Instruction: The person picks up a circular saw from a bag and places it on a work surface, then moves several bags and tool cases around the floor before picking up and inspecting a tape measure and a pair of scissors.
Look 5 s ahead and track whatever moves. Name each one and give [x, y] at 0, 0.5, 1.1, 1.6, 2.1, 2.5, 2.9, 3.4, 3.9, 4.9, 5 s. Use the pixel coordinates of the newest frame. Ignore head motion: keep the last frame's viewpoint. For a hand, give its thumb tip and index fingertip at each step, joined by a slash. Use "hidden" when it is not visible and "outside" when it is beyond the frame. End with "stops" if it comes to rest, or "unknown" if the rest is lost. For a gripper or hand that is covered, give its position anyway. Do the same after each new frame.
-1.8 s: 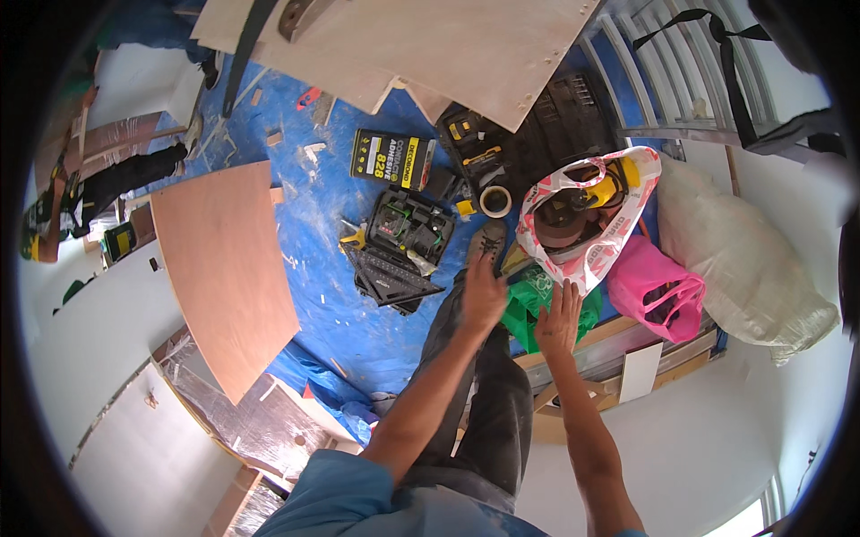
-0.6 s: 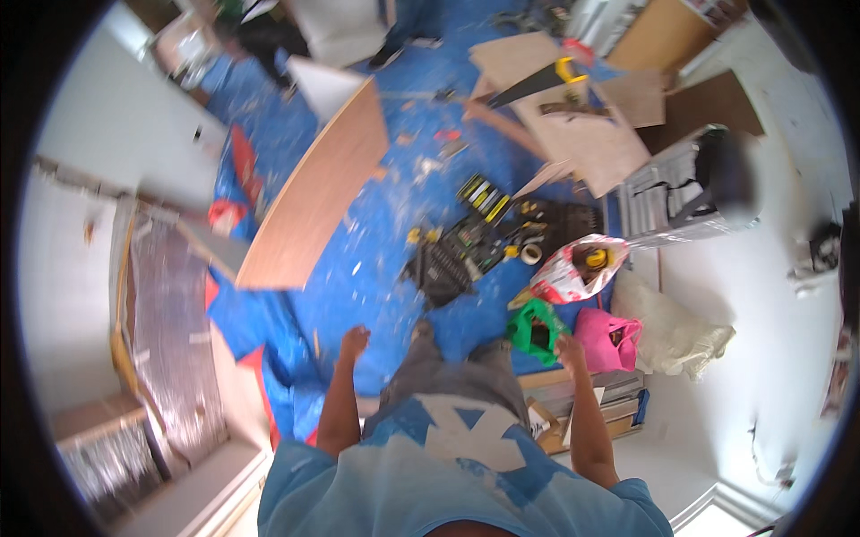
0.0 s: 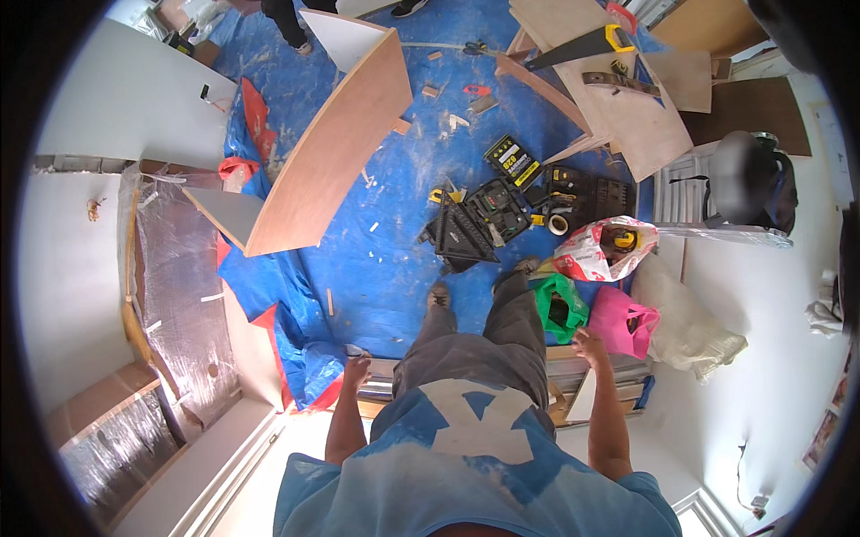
yellow staple gun: [445, 195] [445, 195] [444, 200] [380, 199] [436, 237] [586, 272] [602, 296] [558, 318] [548, 373] [571, 361] [565, 333]
black triangle square: [462, 238] [462, 238] [442, 242] [451, 254] [461, 247] [448, 235] stops
left hand: [370, 360]/[369, 358] [387, 255]/[382, 236] [431, 205]/[438, 192] [372, 211]/[368, 199] [428, 258]/[423, 238] [573, 285]/[581, 254] [590, 314]/[598, 312] [562, 367]/[576, 339] [517, 393]/[517, 385] [518, 310]/[508, 297] [530, 291]/[520, 278]
right hand: [575, 334]/[573, 331] [515, 277]/[517, 275] [481, 269]/[488, 271] [494, 266]/[496, 268] [518, 248]/[510, 250] [639, 248]/[601, 230] [671, 290]/[637, 278] [633, 339]/[606, 319] [567, 415]/[585, 377] [576, 366]/[572, 364] [570, 337]/[566, 334]

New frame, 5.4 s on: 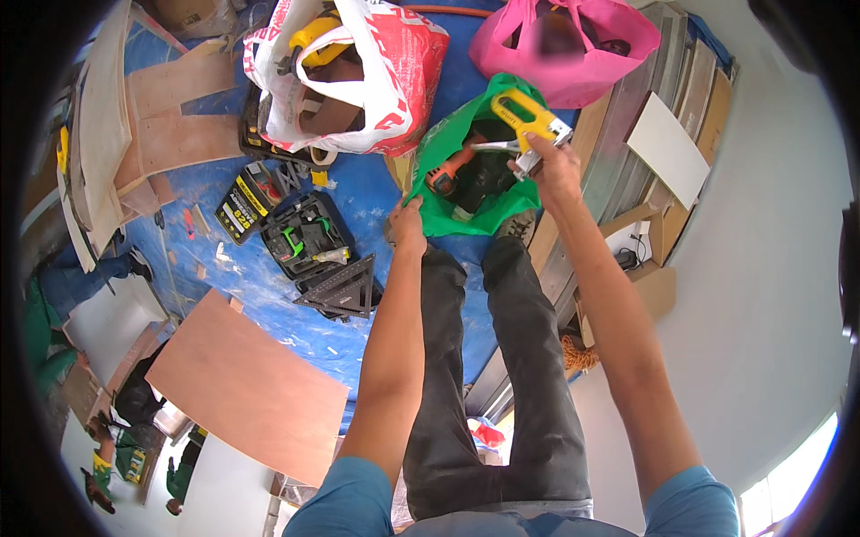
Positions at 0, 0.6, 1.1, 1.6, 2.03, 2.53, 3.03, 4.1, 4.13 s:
yellow staple gun: [528, 124] [512, 158] [488, 182] hidden hidden hidden hidden hidden hidden
green bag: [473, 164] [488, 161] [495, 162] [519, 125] [486, 160] stops
left hand: [421, 194]/[420, 194] [446, 228]/[441, 227] [467, 256]/[467, 247] [565, 224]/[524, 178] [445, 342]/[439, 315] [423, 434]/[426, 425] [438, 445]/[440, 436] [427, 465]/[432, 460] [421, 464]/[426, 460]
right hand: [534, 140]/[534, 136] [504, 164]/[506, 171] [498, 177]/[508, 180] [547, 119]/[557, 124] [577, 235]/[580, 230] [548, 247]/[543, 239] [617, 371]/[621, 336] [509, 333]/[513, 332] [476, 318]/[480, 316]

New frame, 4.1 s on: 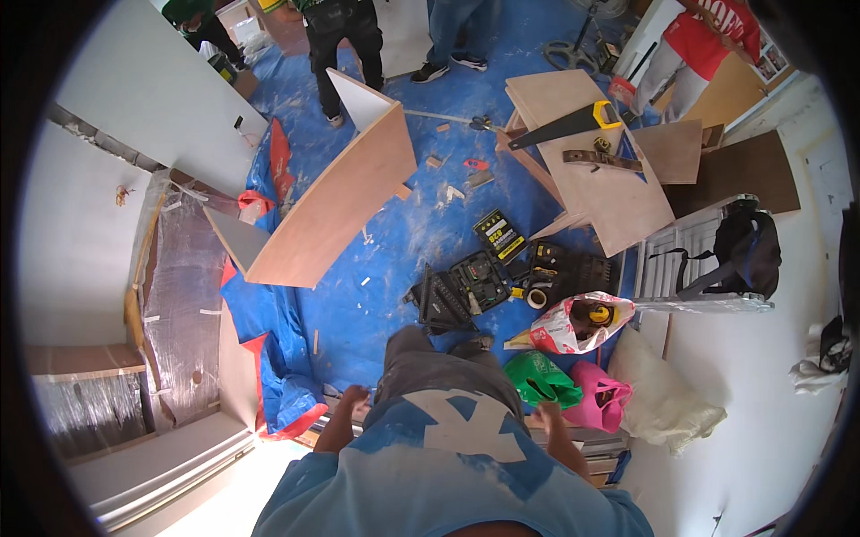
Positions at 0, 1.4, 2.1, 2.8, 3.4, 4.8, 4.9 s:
black-handled scissors: [482, 124] [482, 124] [482, 124] [484, 123] [458, 79] [417, 149] [409, 171]
left hand: [367, 394]/[368, 395] [379, 91]/[369, 89] [385, 96]/[372, 93] [388, 96]/[374, 93] [384, 114]/[365, 111] [440, 129]/[444, 144] [434, 149]/[436, 165]
right hand: [538, 405]/[536, 405] [479, 128]/[479, 133] [486, 124]/[487, 112] [485, 124]/[488, 122] [453, 79]/[458, 84] [408, 148]/[424, 139] [396, 170]/[414, 162]

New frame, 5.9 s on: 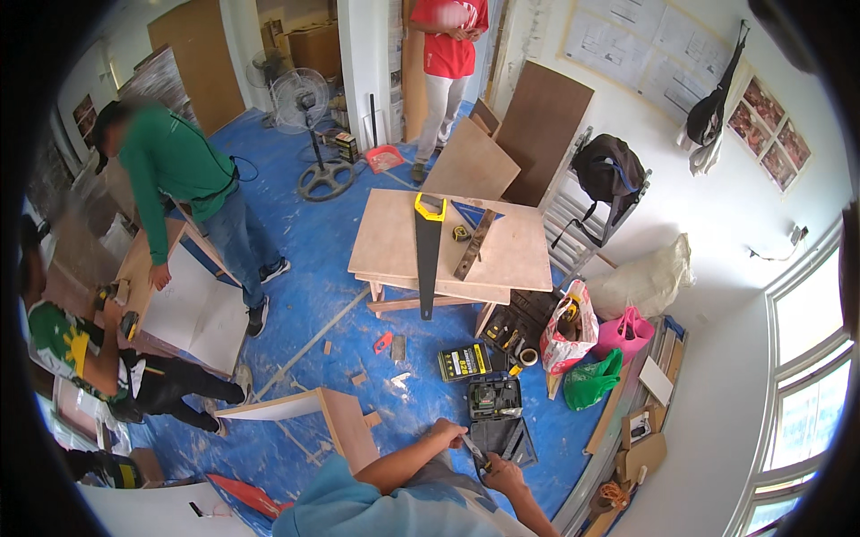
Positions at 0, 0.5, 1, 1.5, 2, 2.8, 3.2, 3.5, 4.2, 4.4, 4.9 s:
black-handled scissors: [478, 456] [480, 452] [502, 470] [536, 535] [574, 536] [579, 486] [601, 506] [611, 494] [630, 469] [640, 463] [613, 461]
left hand: [468, 429]/[464, 432] [471, 421]/[468, 422] [387, 424]/[383, 430] [419, 453]/[416, 458] [456, 519]/[451, 518] [481, 457]/[477, 460] [465, 483]/[461, 490] [437, 518]/[436, 521] [549, 486]/[542, 486] [509, 505]/[505, 504] [531, 507]/[514, 491]
right hand: [490, 473]/[491, 455] [486, 466]/[491, 449] [501, 474]/[503, 473] [530, 527]/[530, 530] outside/[574, 536] [582, 483]/[577, 482] [597, 502]/[597, 505] [611, 498]/[612, 501] [625, 466]/[626, 468] [636, 463]/[636, 465] [616, 455]/[612, 459]

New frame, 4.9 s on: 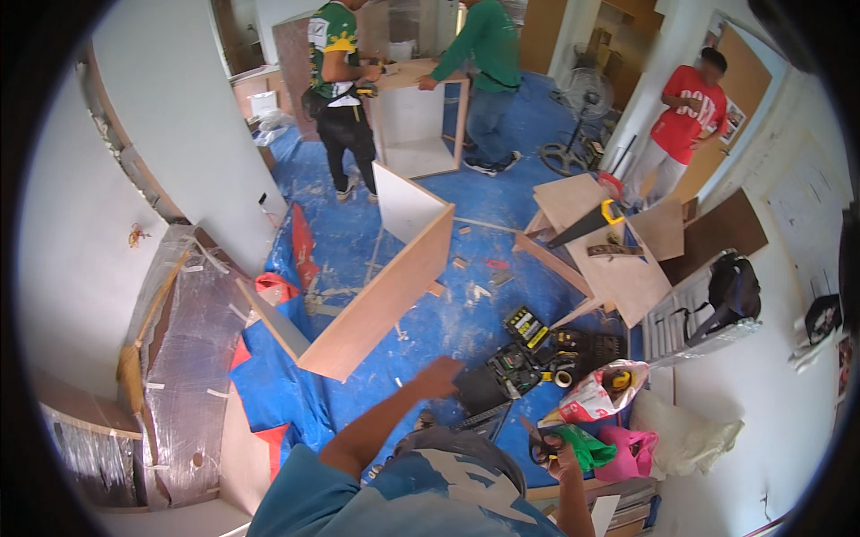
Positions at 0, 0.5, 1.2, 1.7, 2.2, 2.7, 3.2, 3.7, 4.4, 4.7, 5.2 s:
black-handled scissors: [540, 443] [532, 395] [602, 395] [625, 275] [617, 269] stops
black and yellow contact adhesive can: [525, 326] [525, 326] [525, 326] [525, 326] [525, 326] [525, 326] [529, 323] [509, 293] [516, 292] [550, 292] [548, 295]
left hand: [455, 389]/[465, 364] [496, 413]/[494, 412] [569, 416]/[554, 431] [481, 463]/[471, 470] [512, 401]/[506, 403] [486, 334]/[478, 328] [515, 319]/[504, 317] [520, 292]/[501, 282] [519, 299]/[519, 278] [550, 300]/[556, 281] [542, 363]/[539, 343]
right hand: [550, 437]/[543, 439] [548, 403]/[538, 406] [582, 399]/[577, 400] [616, 289]/[613, 296] [570, 474]/[570, 475] [546, 360]/[543, 360] [541, 337]/[542, 337] [511, 327]/[512, 323] [526, 378]/[525, 380] [526, 378]/[523, 380] [540, 378]/[538, 379]

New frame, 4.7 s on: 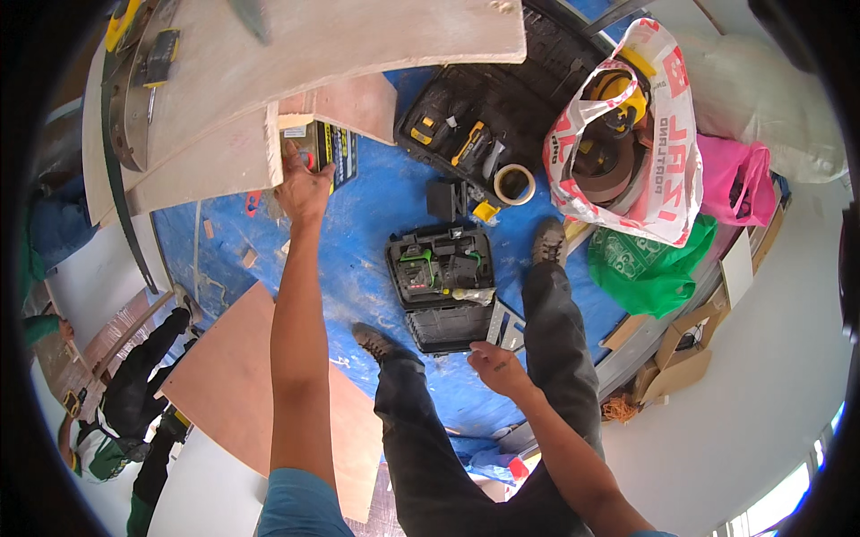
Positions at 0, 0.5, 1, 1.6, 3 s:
small black box: [447, 199] [447, 199] [421, 260] [448, 391] [478, 472]
left hand: [332, 168]/[291, 144] [475, 207]/[432, 188] [445, 271]/[410, 251] [396, 428]/[398, 400] [464, 473]/[466, 465]
right hand: [474, 359]/[475, 348] [491, 347]/[492, 335] [487, 334]/[489, 323] [445, 398]/[465, 346] [501, 426]/[506, 413]

